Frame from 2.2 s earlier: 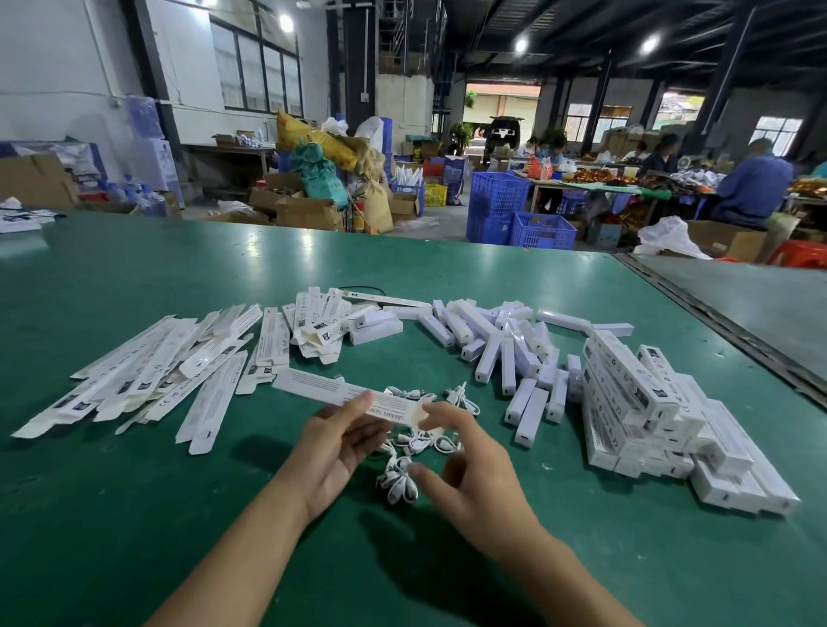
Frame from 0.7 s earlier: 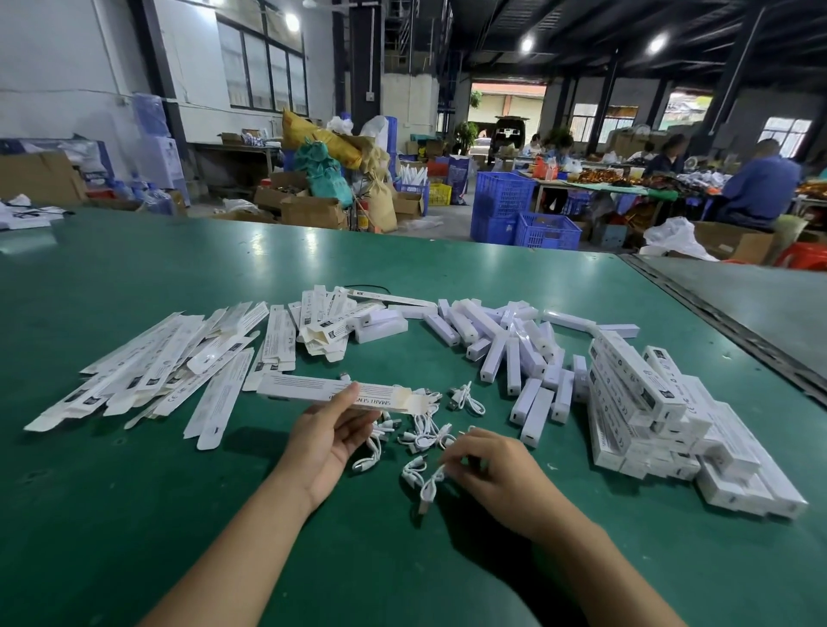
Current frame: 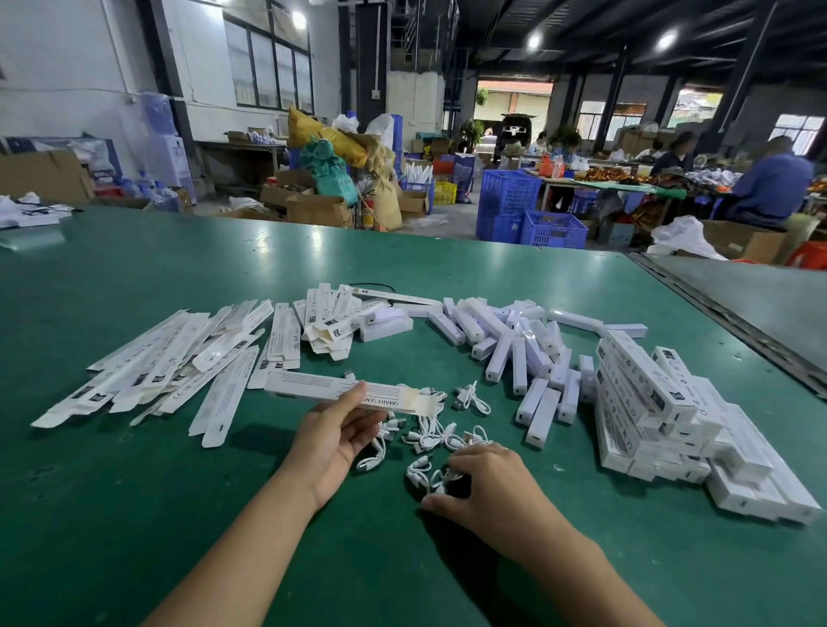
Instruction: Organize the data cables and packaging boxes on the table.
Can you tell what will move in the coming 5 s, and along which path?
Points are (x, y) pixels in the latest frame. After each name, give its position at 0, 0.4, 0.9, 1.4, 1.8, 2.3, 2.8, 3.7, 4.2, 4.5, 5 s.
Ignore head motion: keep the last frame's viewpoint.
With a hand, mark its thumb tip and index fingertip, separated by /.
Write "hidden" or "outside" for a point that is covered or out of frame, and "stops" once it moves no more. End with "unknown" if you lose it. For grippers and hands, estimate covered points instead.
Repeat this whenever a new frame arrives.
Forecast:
long white packaging box: (349, 392) (351, 391) (351, 395) (363, 396) (382, 400) (375, 397) (385, 399) (415, 395) (419, 394) (420, 387) (416, 386)
coiled white data cable: (439, 482) (436, 469) (442, 481) (454, 431) (458, 434) (449, 432) hidden hidden hidden hidden hidden
left hand: (367, 389)/(375, 397) (367, 392)/(374, 398) (365, 393)/(371, 398) (383, 399)/(387, 400) (408, 409)/(408, 406) (399, 404)/(401, 401) (410, 413)/(413, 409) (446, 429)/(435, 392) (432, 416)/(434, 385) (429, 413)/(440, 389) (428, 414)/(439, 393)
right hand: (417, 495)/(450, 480) (427, 475)/(409, 457) (435, 485)/(432, 476) (456, 443)/(447, 423) (447, 438)/(470, 429) (447, 435)/(446, 430) (450, 443)/(460, 426) (461, 433)/(460, 436) (431, 454)/(436, 421) (438, 437)/(445, 407) (446, 435)/(444, 420)

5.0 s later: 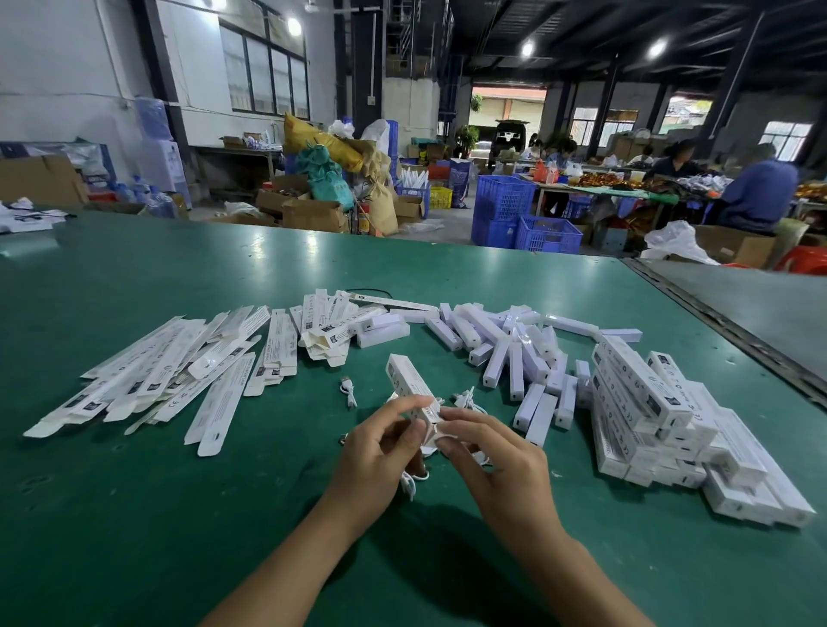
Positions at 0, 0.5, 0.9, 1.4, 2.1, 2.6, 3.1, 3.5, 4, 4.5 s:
long white packaging box: (413, 393) (422, 401) (435, 417) (416, 384) (683, 350) (666, 372) stops
long white packaging box: (221, 403) (221, 403) (221, 403) (221, 403) (221, 403) (221, 403) (221, 403) (235, 398) (321, 417) (399, 353)
left hand: (426, 422)/(436, 400) (430, 434)/(443, 414) (432, 442)/(450, 432) (429, 440)/(452, 415) (410, 445)/(430, 422) (407, 440)/(426, 423) (364, 422)/(371, 410) (277, 400)/(225, 388) (324, 417)/(312, 414) (383, 371)/(380, 368)
right hand: (444, 442)/(441, 428) (441, 448)/(444, 439) (435, 458)/(438, 437) (431, 446)/(442, 431) (698, 387)/(715, 383) (681, 392)/(687, 387) (541, 414)/(542, 406) (480, 439)/(482, 430) (493, 432)/(506, 417) (512, 424)/(517, 413)

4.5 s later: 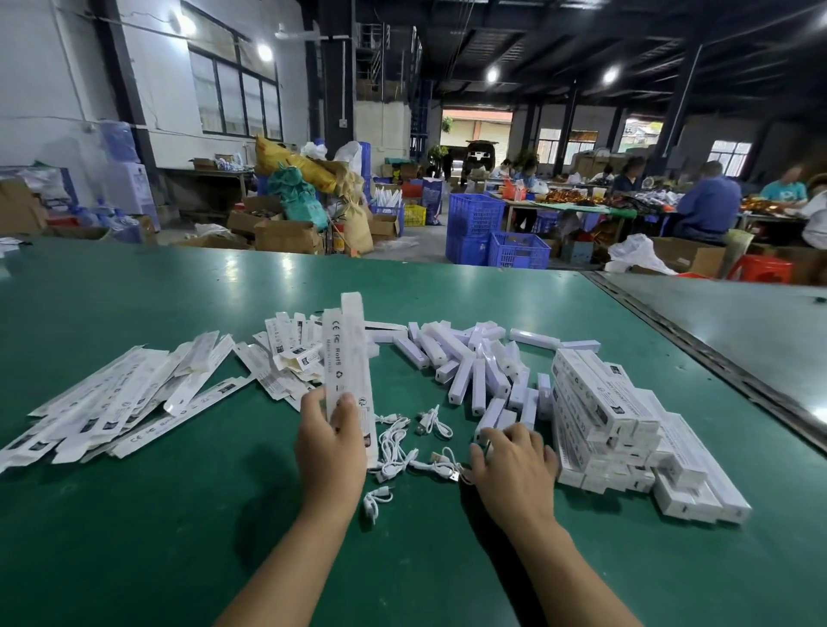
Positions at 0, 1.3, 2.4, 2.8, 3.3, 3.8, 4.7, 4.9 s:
long white packaging box: (351, 379) (475, 437) (434, 421) (429, 430) (415, 427) (416, 427) (408, 415) (409, 407)
left hand: (345, 395)/(342, 392) (456, 457)/(466, 433) (424, 434)/(434, 408) (446, 452)/(446, 427) (425, 433)/(422, 426) (408, 428)/(431, 431) (421, 430)/(441, 428) (418, 436)/(441, 425)
right hand: (475, 441)/(481, 429) (490, 412)/(484, 405) (452, 452)/(444, 428) (452, 445)/(443, 428) (453, 478)/(428, 441) (437, 453)/(441, 423) (443, 452)/(445, 443) (445, 450)/(445, 432)

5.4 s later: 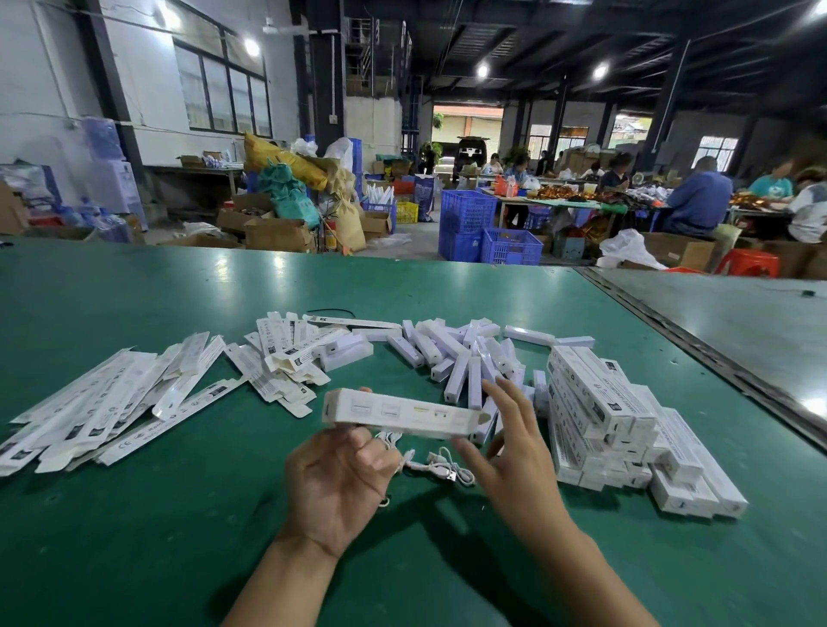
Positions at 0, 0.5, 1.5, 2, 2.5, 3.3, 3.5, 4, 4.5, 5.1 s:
long white packaging box: (403, 415) (387, 406) (307, 429) (297, 428) (311, 422) (359, 429) (345, 427) (336, 427) stops
white light bar: (504, 421) (504, 421) (453, 409) (424, 435) (424, 435) hidden hidden hidden hidden hidden
coiled white data cable: (433, 467) (433, 467) (433, 467) (433, 467) (433, 467) (433, 467) (433, 467) (428, 479) (415, 493) (404, 497)
left hand: (363, 416)/(387, 397) (418, 431)/(417, 425) (347, 406)/(342, 419) (336, 402)/(338, 416) (351, 401)/(356, 419) (411, 423)/(409, 424) (389, 414)/(384, 422) (376, 412)/(373, 426) stops
right hand: (451, 442)/(470, 387) (444, 448)/(437, 448) (477, 430)/(475, 423) (455, 463)/(444, 438) (450, 457)/(445, 435) (478, 414)/(425, 399) (452, 427)/(446, 429) (417, 478)/(414, 476) (387, 494)/(409, 490) (388, 498)/(391, 495)

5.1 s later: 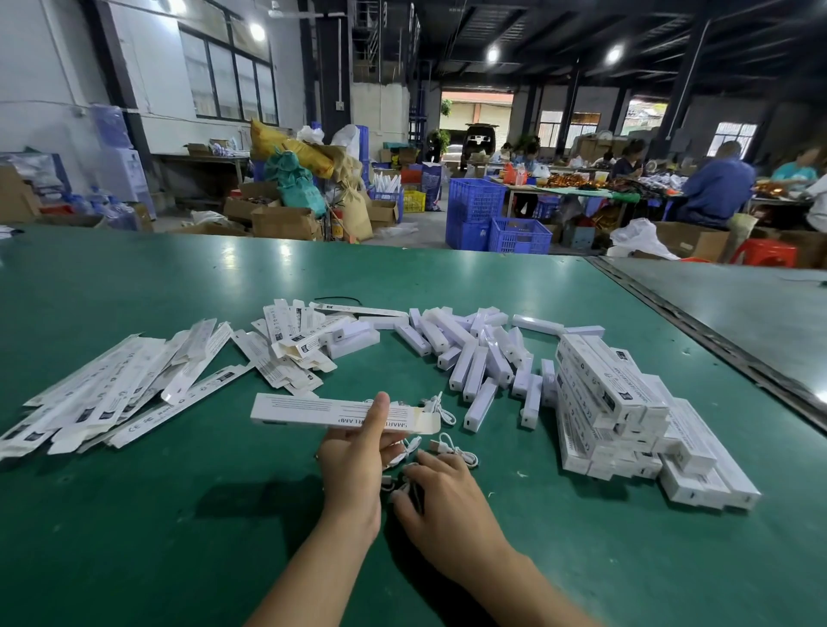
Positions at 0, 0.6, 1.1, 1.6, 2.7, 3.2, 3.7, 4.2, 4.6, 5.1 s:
long white packaging box: (342, 412) (337, 412) (336, 412) (346, 411) (390, 402) (415, 396) (409, 404) (418, 411) (419, 404) (417, 397)
coiled white data cable: (411, 483) (433, 463) (438, 427) (436, 427) hidden hidden hidden hidden hidden hidden
left hand: (383, 399)/(382, 412) (376, 396)/(376, 407) (374, 395)/(375, 410) (390, 401)/(382, 407) (413, 409)/(419, 421) (437, 424)/(420, 377) (425, 409)/(415, 385) (424, 423)/(422, 400) (426, 417)/(434, 393) (427, 420)/(433, 395)
right hand: (395, 484)/(397, 481) (423, 474)/(429, 435) (433, 440)/(429, 420) (437, 433)/(433, 417) (426, 449)/(438, 448) (444, 430)/(460, 436) (436, 450)/(433, 415) (437, 438)/(436, 419) (448, 430)/(446, 417) (456, 427)/(449, 413)

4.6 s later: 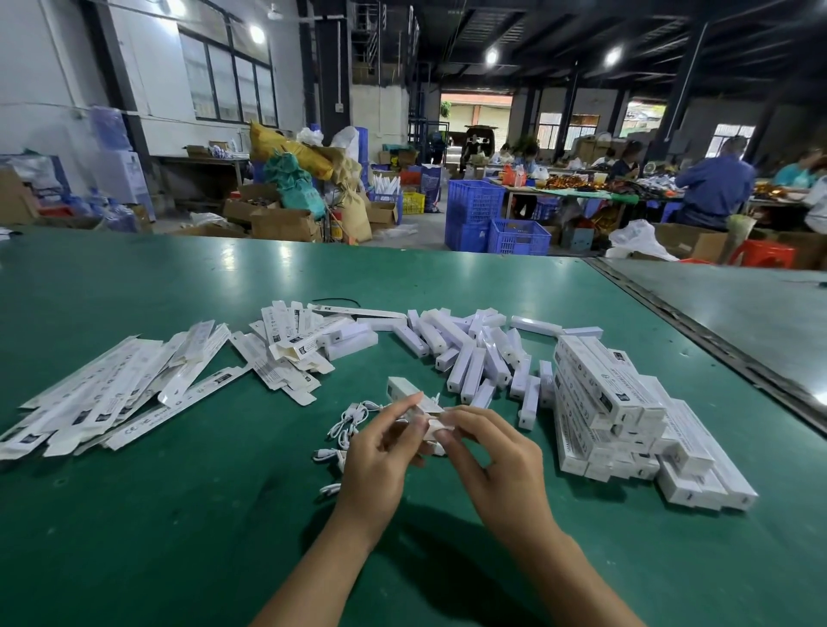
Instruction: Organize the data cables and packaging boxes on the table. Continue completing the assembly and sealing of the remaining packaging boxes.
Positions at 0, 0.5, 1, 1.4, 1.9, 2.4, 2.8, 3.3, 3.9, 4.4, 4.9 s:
long white packaging box: (415, 405) (412, 399) (420, 395) (414, 392) (434, 395) (648, 334) (661, 381) (646, 386) (639, 374) stops
left hand: (422, 418)/(430, 394) (423, 421)/(429, 396) (433, 429)/(433, 400) (438, 427)/(432, 399) (437, 444)/(456, 415) (420, 451)/(415, 401) (407, 449)/(389, 414) (408, 450)/(383, 414) (407, 451)/(382, 415) (410, 449)/(389, 422) (354, 399)/(325, 381)
right hand: (444, 431)/(442, 418) (452, 429)/(445, 414) (440, 440)/(439, 432) (431, 436)/(431, 428) (443, 416)/(449, 403) (663, 382)/(699, 361) (680, 411)/(698, 401) (678, 409)/(690, 398) (669, 403)/(675, 387) (571, 427)/(567, 417) (449, 507)/(443, 466)

